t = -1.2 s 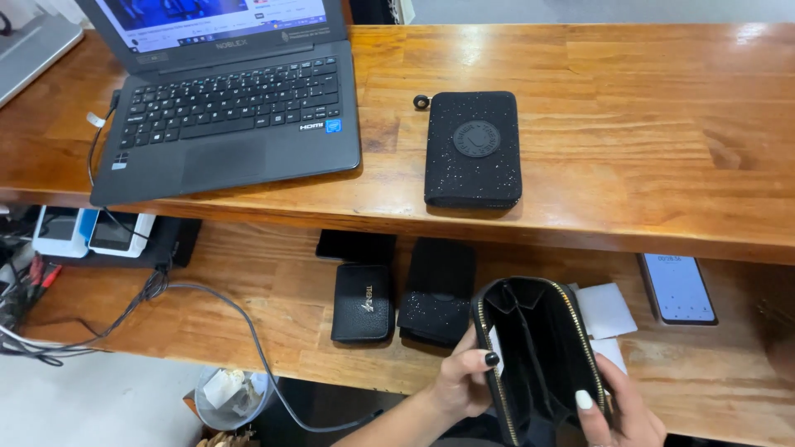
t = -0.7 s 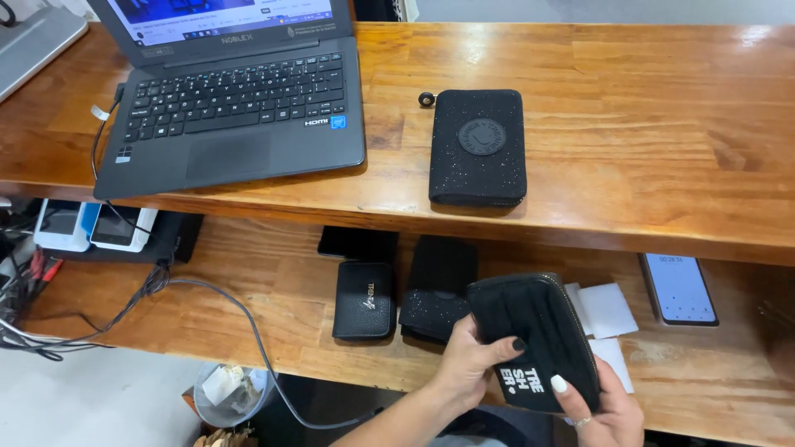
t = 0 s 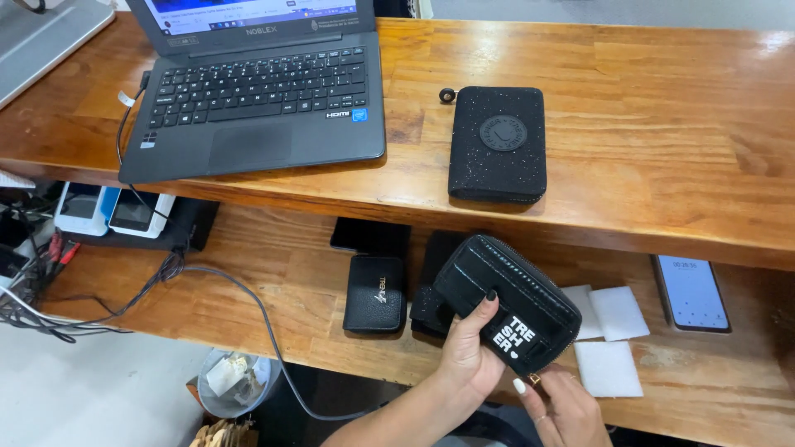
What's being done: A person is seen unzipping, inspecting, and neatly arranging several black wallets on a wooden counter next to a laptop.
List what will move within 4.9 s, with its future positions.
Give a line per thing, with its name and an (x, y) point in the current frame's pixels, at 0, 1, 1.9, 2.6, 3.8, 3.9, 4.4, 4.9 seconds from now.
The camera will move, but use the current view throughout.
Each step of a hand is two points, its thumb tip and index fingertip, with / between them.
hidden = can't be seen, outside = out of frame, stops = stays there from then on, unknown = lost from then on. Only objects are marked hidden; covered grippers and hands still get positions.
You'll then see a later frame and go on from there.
black zip wallet with white TRESHER lettering: (507, 305) (543, 350) (550, 357) (518, 299) (526, 272) stops
black speckled wallet with round patch: (498, 143) (498, 143) (498, 143) (498, 143) (591, 355) (577, 367) (555, 379) (545, 385)
left hand: (495, 295)/(492, 282) (536, 348)/(546, 327) (560, 369)/(554, 319) (478, 335)/(485, 272) (548, 422)/(583, 318) (544, 436)/(574, 342) (536, 384)/(540, 339) (534, 371)/(545, 355)
right hand: (525, 388)/(525, 378) (632, 371)/(637, 359) (589, 288)/(541, 283) (537, 309)/(555, 282) (596, 394)/(605, 298) (661, 334)/(619, 271) (591, 314)/(586, 311) (560, 308)/(548, 298)

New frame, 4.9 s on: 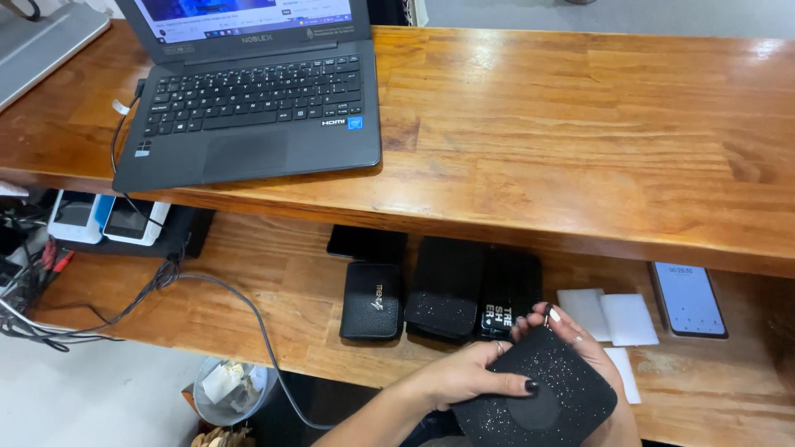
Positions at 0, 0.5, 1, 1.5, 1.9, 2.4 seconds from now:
black speckled wallet with round patch: (537, 396) (521, 341) (526, 314) (540, 336) (538, 340) (541, 357)
left hand: (526, 382)/(537, 365) (499, 315)/(512, 319) (492, 293)/(522, 306) (527, 327)/(515, 306) (533, 333)/(503, 301) (512, 347)/(506, 295)
right hand: (552, 318)/(540, 307) (580, 367)/(581, 352) (494, 404)/(495, 392) (587, 355)/(586, 329) (547, 385)/(561, 340) (556, 419)/(556, 350)

